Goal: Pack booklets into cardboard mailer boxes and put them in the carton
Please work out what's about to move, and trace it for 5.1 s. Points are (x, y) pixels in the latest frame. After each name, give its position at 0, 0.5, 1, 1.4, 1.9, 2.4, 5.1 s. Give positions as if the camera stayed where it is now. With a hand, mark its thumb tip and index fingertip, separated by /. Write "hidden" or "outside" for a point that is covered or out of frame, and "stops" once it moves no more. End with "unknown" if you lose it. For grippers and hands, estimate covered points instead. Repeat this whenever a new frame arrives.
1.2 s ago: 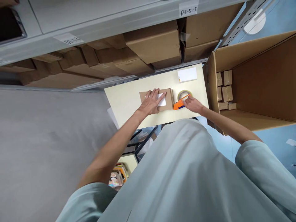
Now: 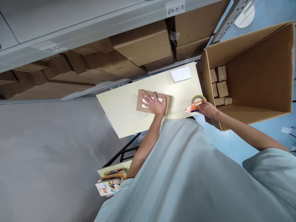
small cardboard mailer box with white label: (154, 102) (158, 104) (160, 104) (153, 110) (136, 119) (136, 119) (142, 115)
orange and blue tape dispenser: (196, 105) (186, 94) (190, 91) (169, 85) outside outside outside
left hand: (164, 95)/(155, 92) (171, 103)/(165, 96) (172, 103)/(167, 97) (160, 100)/(161, 90) (43, 46)/outside (83, 66)/(69, 39) (143, 111)/(145, 113)
right hand: (197, 110)/(197, 106) (187, 101)/(186, 93) (186, 97)/(190, 94) (166, 91)/(171, 85) (26, 7)/outside (44, 3)/outside (167, 107)/(167, 105)

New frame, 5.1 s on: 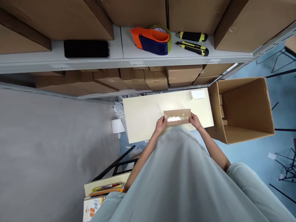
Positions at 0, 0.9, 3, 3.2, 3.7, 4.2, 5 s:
small cardboard mailer box with white label: (178, 117) (202, 125) (212, 100) (215, 99) hidden hidden hidden
left hand: (168, 117)/(168, 119) (185, 121)/(183, 117) unknown
right hand: (189, 116)/(186, 115) (209, 132)/(208, 128) (210, 103)/(208, 103) (211, 102)/(209, 103) (233, 110)/(228, 109) (166, 146)/(166, 137) outside/(102, 208)

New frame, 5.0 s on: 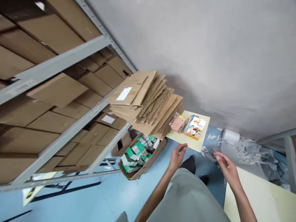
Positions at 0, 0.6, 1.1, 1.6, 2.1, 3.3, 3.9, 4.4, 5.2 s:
small pink booklet: (178, 123) (178, 123) (178, 123) (178, 123) (179, 127) outside outside outside outside
left hand: (186, 146)/(187, 145) (185, 130)/(187, 127) (181, 128)/(182, 125) (174, 124)/(174, 119) (175, 125)/(176, 122) outside outside outside outside
right hand: (216, 156)/(213, 154) (197, 130)/(200, 133) (184, 125)/(187, 127) unknown

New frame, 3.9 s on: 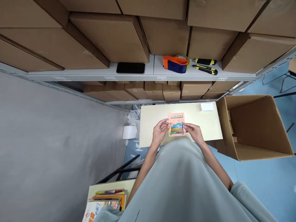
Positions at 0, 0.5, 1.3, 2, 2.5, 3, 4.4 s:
small pink booklet: (177, 125) (170, 127) (170, 128) (176, 124) (179, 123) (181, 121) (174, 122)
left hand: (171, 127)/(168, 120) (161, 129)/(160, 124) (168, 132)/(168, 127) (170, 127)/(169, 128) (178, 123)/(177, 124) (175, 121)/(174, 117) (164, 121)/(160, 127)
right hand: (184, 127)/(182, 124) (175, 130)/(176, 126) (170, 131)/(168, 128) (182, 126)/(184, 122) (178, 132)/(181, 124) (185, 123)/(179, 120) (183, 125)/(180, 119)

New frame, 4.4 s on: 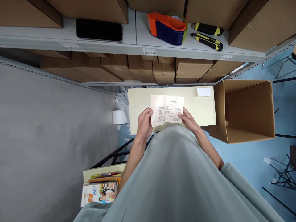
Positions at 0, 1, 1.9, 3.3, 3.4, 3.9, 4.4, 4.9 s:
left hand: (155, 110)/(150, 117) (154, 109)/(153, 112) (156, 110)/(153, 109) (156, 110)/(153, 110) (156, 110)/(154, 109) (155, 109)/(153, 112) (155, 110)/(151, 116) (151, 111)/(153, 107)

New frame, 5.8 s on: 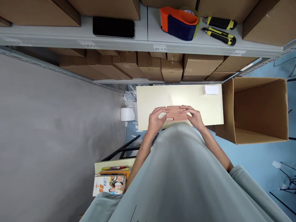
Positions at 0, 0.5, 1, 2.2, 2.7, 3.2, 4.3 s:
small pink booklet: (176, 113) (158, 108) (144, 96) stops
translucent white wrapping sheet: hidden hidden hidden (155, 114) (171, 113) (192, 111) (159, 115)
left hand: (169, 114)/(169, 113) (151, 114)/(150, 108) (138, 100)/(138, 99) (136, 119)/(138, 119) (154, 116)/(155, 116) (179, 111)/(180, 112) (136, 117)/(137, 116)
right hand: (182, 114)/(181, 114) (161, 109)/(162, 104) (145, 98)/(148, 95) (173, 113)/(172, 114) (194, 115)/(194, 116) (218, 115)/(217, 115) (177, 115)/(181, 114)

